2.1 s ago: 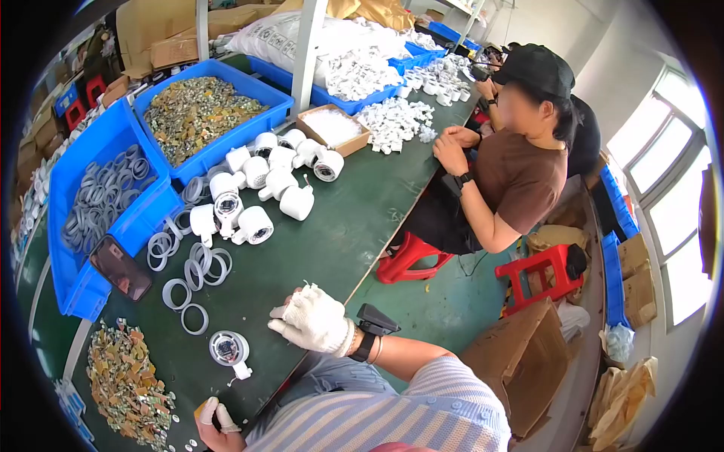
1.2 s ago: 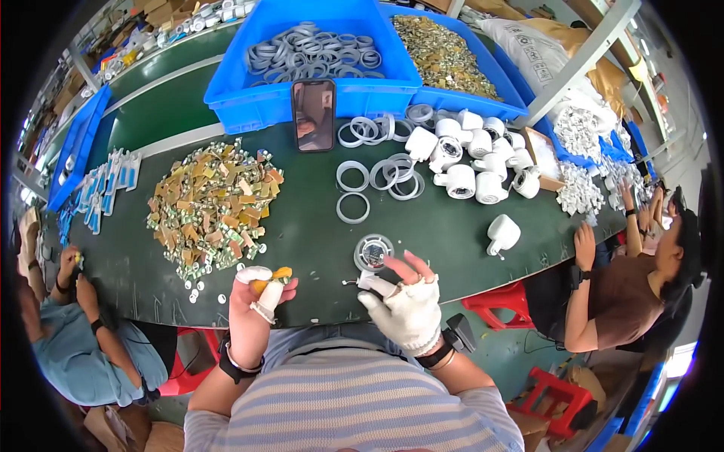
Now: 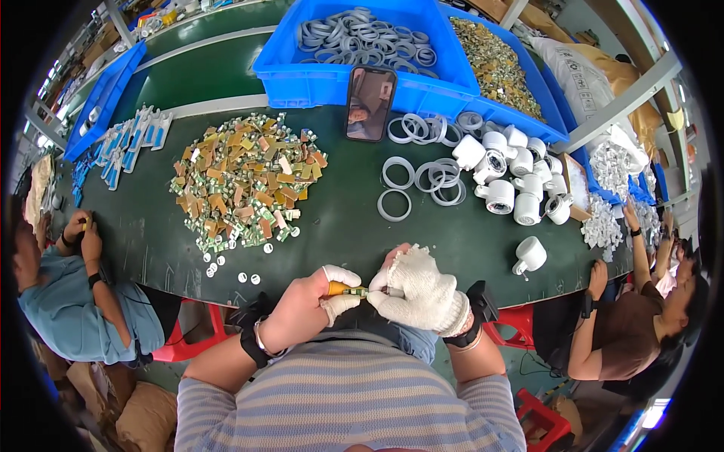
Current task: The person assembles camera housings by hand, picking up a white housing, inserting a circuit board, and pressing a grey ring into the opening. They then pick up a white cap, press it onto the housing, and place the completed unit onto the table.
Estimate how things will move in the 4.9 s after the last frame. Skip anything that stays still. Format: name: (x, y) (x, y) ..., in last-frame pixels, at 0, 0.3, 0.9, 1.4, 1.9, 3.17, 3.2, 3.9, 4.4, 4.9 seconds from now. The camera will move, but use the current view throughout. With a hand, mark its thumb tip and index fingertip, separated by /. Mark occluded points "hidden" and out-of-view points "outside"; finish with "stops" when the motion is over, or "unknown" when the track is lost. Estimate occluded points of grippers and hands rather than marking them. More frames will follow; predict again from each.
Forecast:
white camera housing: hidden hidden hidden (147, 209) (91, 211) stops
white camera housing: (529, 253) (529, 253) (529, 253) (529, 253) (480, 247) (338, 289) (334, 290) (346, 260) (347, 262) (344, 267)
grey plastic ring: (394, 205) (394, 205) (394, 205) (394, 205) (394, 205) (377, 275) (371, 276) (354, 283) (356, 285) (349, 285)
left hand: (355, 303)/(351, 285) (355, 304)/(352, 288) (348, 307)/(349, 295) (159, 235)/(142, 211) (356, 296)/(357, 255) (331, 309)/(353, 280) (327, 312)/(348, 282) (347, 310)/(333, 232) (353, 316)/(332, 230) (353, 316)/(336, 238)
right hand: (377, 294)/(376, 293) (375, 297)/(376, 297) (361, 305)/(369, 296) (385, 297)/(389, 281) (469, 258)/(498, 239) (405, 278)/(395, 247) (396, 286)/(396, 243) (379, 288)/(366, 278) (379, 294)/(366, 277) (372, 293)/(364, 273)

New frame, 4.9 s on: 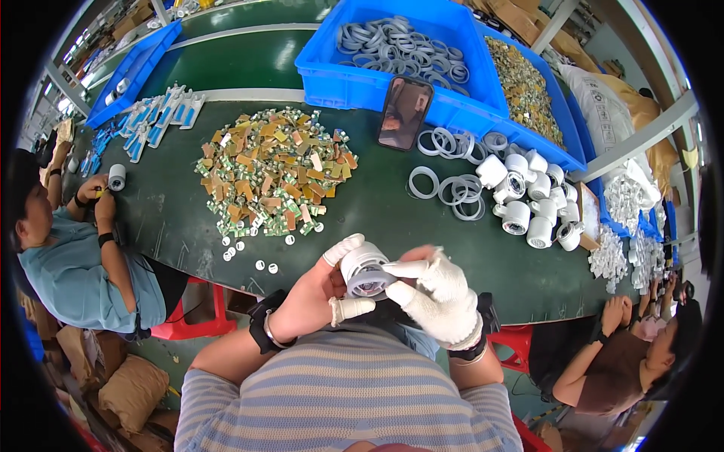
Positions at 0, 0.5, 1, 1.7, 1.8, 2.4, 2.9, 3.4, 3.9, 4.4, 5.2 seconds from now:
white camera housing: (364, 267) (360, 292) (422, 263) (400, 265) (394, 310) (395, 310) (389, 308) (284, 265) (217, 231) (118, 186) (118, 186)
white camera housing: (515, 217) (515, 217) (515, 217) (515, 217) (515, 217) (515, 217) (515, 217) (515, 217) (515, 217) (517, 218) (338, 280)
grey plastic ring: (371, 282) (401, 271) (424, 262) hidden hidden hidden hidden hidden hidden hidden hidden
grey plastic ring: hidden hidden hidden hidden hidden (454, 191) (454, 191) (454, 191) (454, 191) (454, 191) (406, 201)
small circuit board: hidden hidden hidden (363, 264) (372, 270) (374, 292) (369, 288) hidden hidden hidden hidden
left hand: (368, 314)/(361, 237) (378, 323)/(384, 274) (256, 221)/(251, 206) (356, 272)/(358, 256) (364, 278)/(370, 261) (365, 304)/(368, 287) (362, 301)/(364, 285) (360, 305)/(362, 293) (190, 237)/(183, 222) (280, 265)/(273, 228) (347, 304)/(343, 251)
right hand: (392, 293)/(387, 273) (353, 285)/(366, 264) (429, 244)/(435, 237) (410, 277)/(416, 272) (399, 287)/(404, 284) (390, 296)/(389, 294) (384, 292)/(387, 292) (376, 303)/(378, 296) (436, 224)/(443, 209) (508, 231)/(528, 209) (408, 229)/(411, 220)

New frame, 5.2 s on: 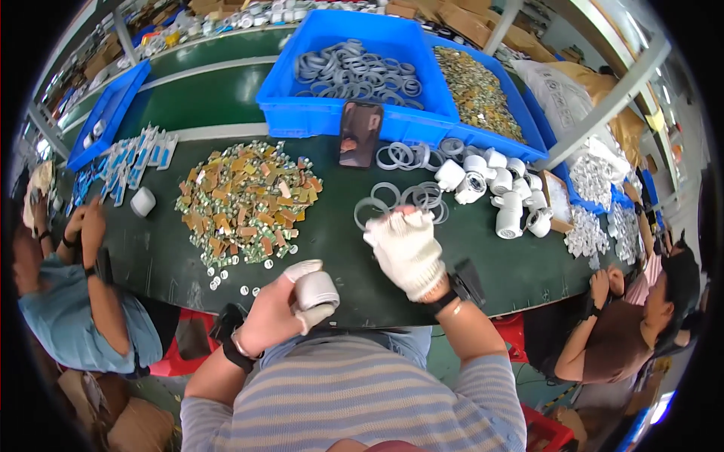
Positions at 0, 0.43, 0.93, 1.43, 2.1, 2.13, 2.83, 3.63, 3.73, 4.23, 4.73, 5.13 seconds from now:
white camera housing: (316, 293) (332, 292) (341, 272) (341, 273) (360, 293) (374, 288) (398, 267) (377, 318) (379, 319) (371, 315) (369, 313) (365, 312)
grey plastic ring: (371, 214) (368, 272) (347, 290) (348, 291) (371, 303) (383, 297) (399, 265) hidden hidden hidden hidden hidden
small circuit board: hidden hidden hidden hidden hidden hidden (255, 287) (356, 295) (357, 297) (357, 306) (354, 301) (351, 299)
left hand: (327, 314)/(317, 266) (336, 306)/(342, 267) (345, 319)/(328, 245) (347, 318)/(332, 246) (332, 317)/(330, 277) (309, 306)/(305, 272) (255, 271)/(254, 256) (345, 307)/(345, 288) (346, 310)/(344, 292) (349, 314)/(351, 300) (349, 312)/(349, 297) (343, 309)/(344, 294)
right hand: (375, 239)/(377, 230) (381, 301)/(378, 286) (365, 301)/(365, 281) (366, 300)/(363, 280) (351, 287)/(358, 273) (363, 280)/(372, 270) (379, 298)/(381, 290) (367, 301)/(371, 295) (366, 303)/(371, 298) (366, 306)/(368, 306) (366, 301)/(368, 296) (362, 305)/(364, 297)

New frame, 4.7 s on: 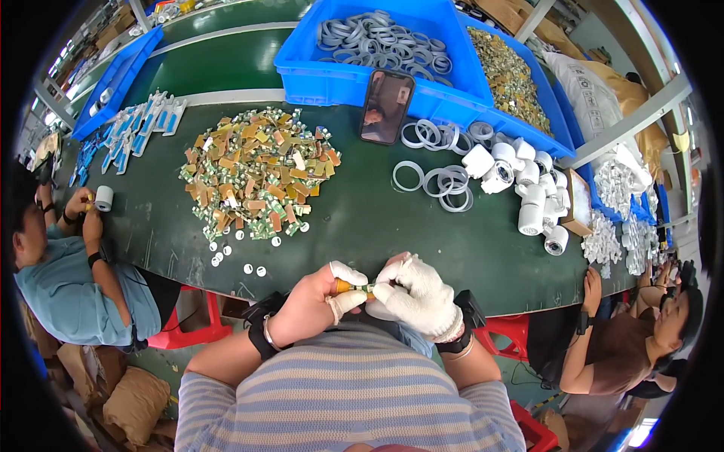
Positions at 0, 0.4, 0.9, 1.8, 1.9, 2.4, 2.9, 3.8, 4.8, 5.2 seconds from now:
white camera housing: (382, 305) (378, 304) (377, 300) (374, 291) (379, 286) (379, 282) (375, 299) hidden (372, 280) (369, 279)
small circuit board: (365, 289) (362, 286) (360, 288) (355, 291) (345, 280) (367, 302) (358, 285) stops
left hand: (359, 301)/(361, 284) (353, 297)/(355, 281) (358, 305)/(360, 291) (345, 294)/(347, 280) (338, 289)/(339, 272) (354, 307)/(358, 292) (349, 295)/(350, 279) (352, 304)/(354, 289) (351, 303)/(352, 287) (354, 305)/(356, 291)
right hand: (379, 291)/(382, 286) (374, 296)/(378, 287) (375, 305)/(381, 299) (372, 300)/(376, 290) (377, 297)/(378, 289) (381, 283)/(381, 275) (375, 294)/(377, 290) (373, 294)/(377, 290) (371, 302)/(375, 295) (368, 303)/(373, 293)

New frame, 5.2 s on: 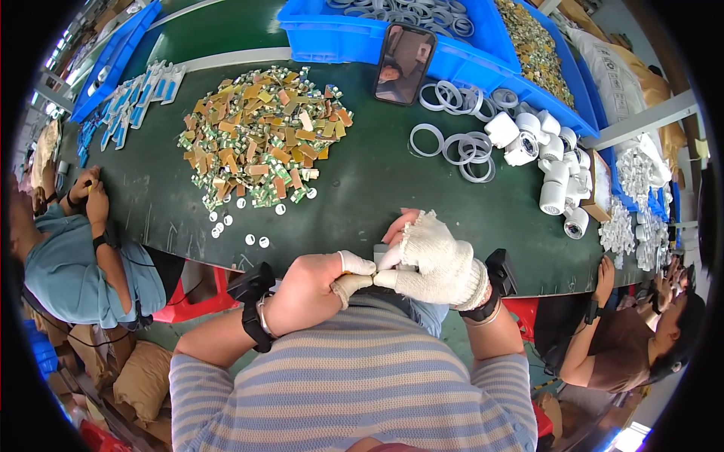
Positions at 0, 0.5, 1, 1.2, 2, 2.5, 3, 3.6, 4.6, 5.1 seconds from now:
white camera housing: (382, 255) (382, 274) (394, 254) (392, 257) (392, 261) (389, 253) (391, 255) (393, 262) (393, 264) (147, 176)
small circuit board: (368, 266) (362, 262) (380, 277) (373, 276) (373, 260) (369, 260) (372, 267) (374, 270) (354, 264) (241, 228)
left hand: (365, 283)/(367, 268) (356, 270)/(358, 251) (369, 286)/(372, 271) (364, 281)/(366, 266) (365, 272)/(365, 255) (364, 269)/(364, 253) (361, 275)/(365, 259) (365, 278)/(368, 262) (334, 269)/(336, 251) (173, 198)/(158, 174)
right hand: (380, 282)/(386, 271) (389, 276)/(392, 265) (388, 254)/(395, 244) (388, 256)/(392, 248) (392, 260)/(395, 255) (389, 257)/(395, 252) (388, 266)/(392, 256) (386, 276)/(391, 263) (381, 273)/(386, 239) (527, 205)/(561, 197)

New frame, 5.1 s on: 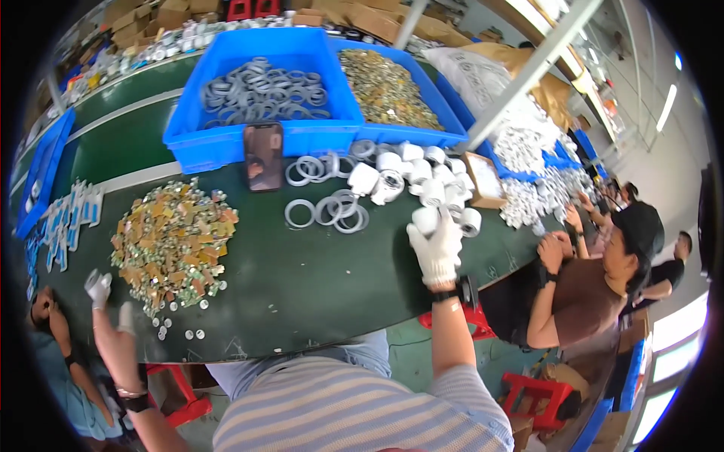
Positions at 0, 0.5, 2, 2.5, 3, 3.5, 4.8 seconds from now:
white camera housing: (97, 287) (59, 283) stops
white camera housing: (427, 220) (261, 317) (267, 295) (266, 297) (274, 305) (320, 294) (301, 324)
grey plastic ring: (329, 210) hidden (281, 312) (278, 315) (290, 316) (330, 298) hidden
small circuit board: (174, 315) (107, 299) hidden hidden hidden hidden hidden
left hand: (121, 305)/(105, 286) (241, 318)/(266, 295) (286, 340)/(253, 273) (289, 341)/(252, 276) (300, 342)/(275, 283) (254, 316)/(230, 290) (283, 327)/(276, 302)
right hand: (411, 229)/(441, 208) (285, 226)/(293, 211) (299, 316)/(289, 303) (296, 319)/(288, 309) (285, 316)/(283, 280) (308, 279)/(315, 276) (296, 317)/(296, 309)

